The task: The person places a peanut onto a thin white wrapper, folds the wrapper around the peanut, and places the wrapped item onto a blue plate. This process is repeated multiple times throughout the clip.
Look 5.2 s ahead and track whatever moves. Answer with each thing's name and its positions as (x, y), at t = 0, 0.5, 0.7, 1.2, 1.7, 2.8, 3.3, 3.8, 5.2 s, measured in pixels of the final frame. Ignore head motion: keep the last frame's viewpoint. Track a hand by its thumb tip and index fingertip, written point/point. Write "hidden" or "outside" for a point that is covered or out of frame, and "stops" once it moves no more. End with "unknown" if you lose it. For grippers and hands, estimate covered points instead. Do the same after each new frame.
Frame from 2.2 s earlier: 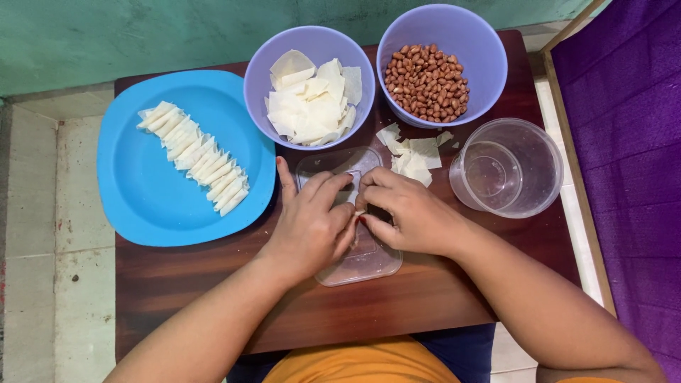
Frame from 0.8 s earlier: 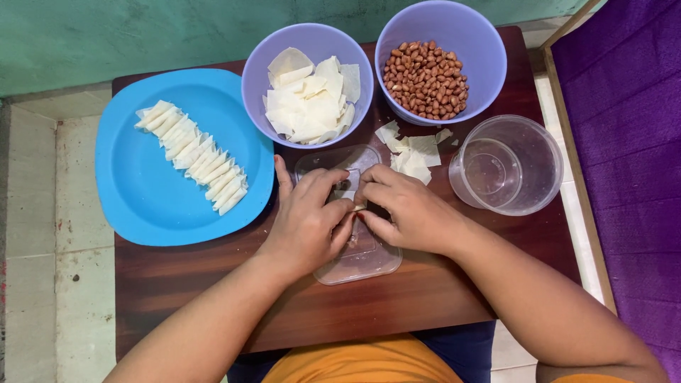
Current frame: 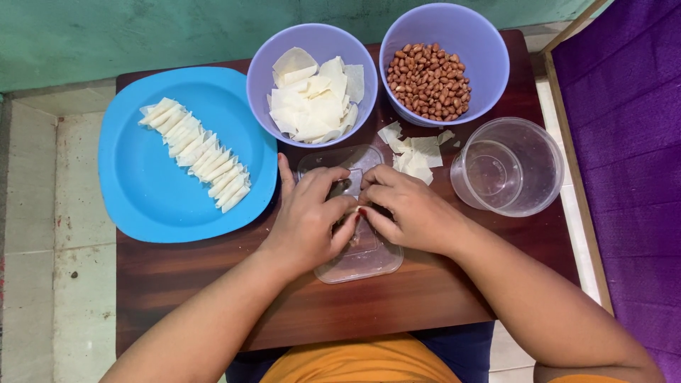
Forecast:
thin white wrapper rolled around a peanut: (359, 207) (358, 206) (358, 206) (361, 212) (364, 219) (368, 202) (356, 207) (174, 113) (151, 108)
left hand: (354, 213)/(353, 206) (354, 207)/(353, 202) (356, 208)/(352, 204) (353, 214)/(352, 212) (353, 223)/(357, 224) (358, 209)/(361, 204) (361, 210)/(363, 204) (173, 121)/(176, 119) (174, 136)/(179, 134)
right hand: (363, 209)/(371, 206) (363, 209)/(369, 203) (364, 209)/(370, 205) (362, 225)/(356, 208) (360, 221)/(354, 219) (365, 209)/(358, 195) (367, 202)/(361, 200) (363, 208)/(356, 195) (352, 223)/(350, 223)

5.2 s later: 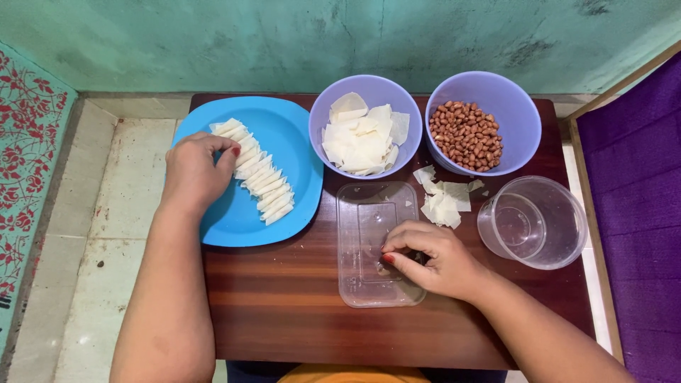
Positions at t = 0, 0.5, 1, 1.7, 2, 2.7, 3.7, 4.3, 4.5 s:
left hand: (231, 151)/(235, 150) (235, 152)/(240, 150) (234, 153)/(238, 148) (258, 145)/(234, 124) (284, 156)/(246, 132) (283, 155)/(245, 129) (205, 127)/(210, 140) (358, 153)/(363, 142) (354, 168)/(360, 154)

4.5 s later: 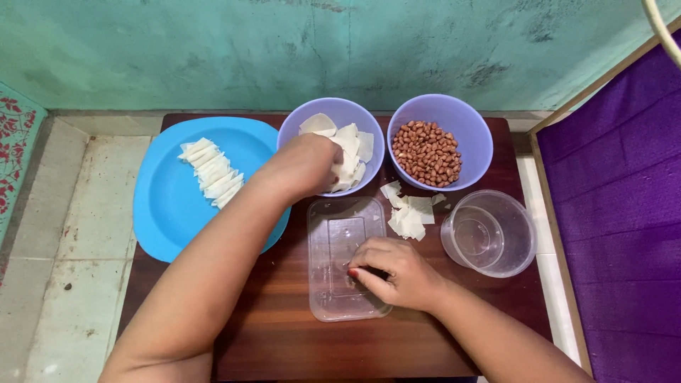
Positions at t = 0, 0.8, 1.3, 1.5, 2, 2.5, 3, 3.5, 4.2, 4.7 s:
left hand: (331, 179)/(336, 165) (319, 168)/(331, 145) (310, 145)/(322, 139) (309, 136)/(322, 134) (339, 172)/(347, 166) (330, 136)/(341, 118) (350, 141)/(349, 134) (352, 136)/(350, 137) (354, 139)/(356, 138) (355, 137)/(355, 138)

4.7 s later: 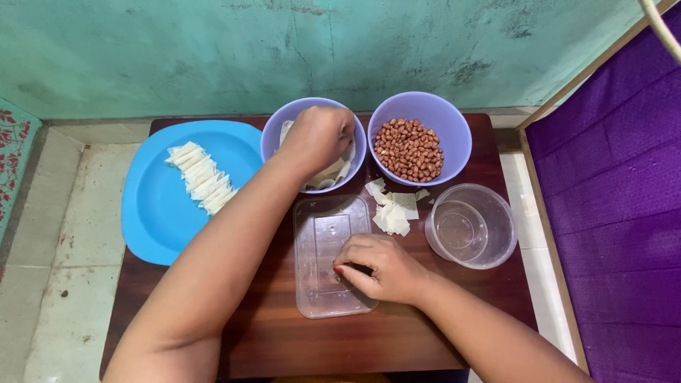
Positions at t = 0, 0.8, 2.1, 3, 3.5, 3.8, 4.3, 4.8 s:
flat square white wrapper: hidden (327, 125) (346, 255) (338, 253) stops
left hand: (345, 138)/(345, 139) (333, 127)/(335, 126) (343, 266)/(337, 246) (323, 271)/(331, 264) (327, 271)/(332, 267) (328, 272)/(332, 268) (323, 265)/(331, 258) (321, 265)/(327, 258)
right hand: (338, 268)/(338, 268) (338, 267)/(338, 267) (356, 249)/(355, 223) (367, 252)/(351, 259) (377, 246)/(354, 247) (371, 247)/(350, 247) (368, 249)/(352, 255) (358, 256)/(344, 261)

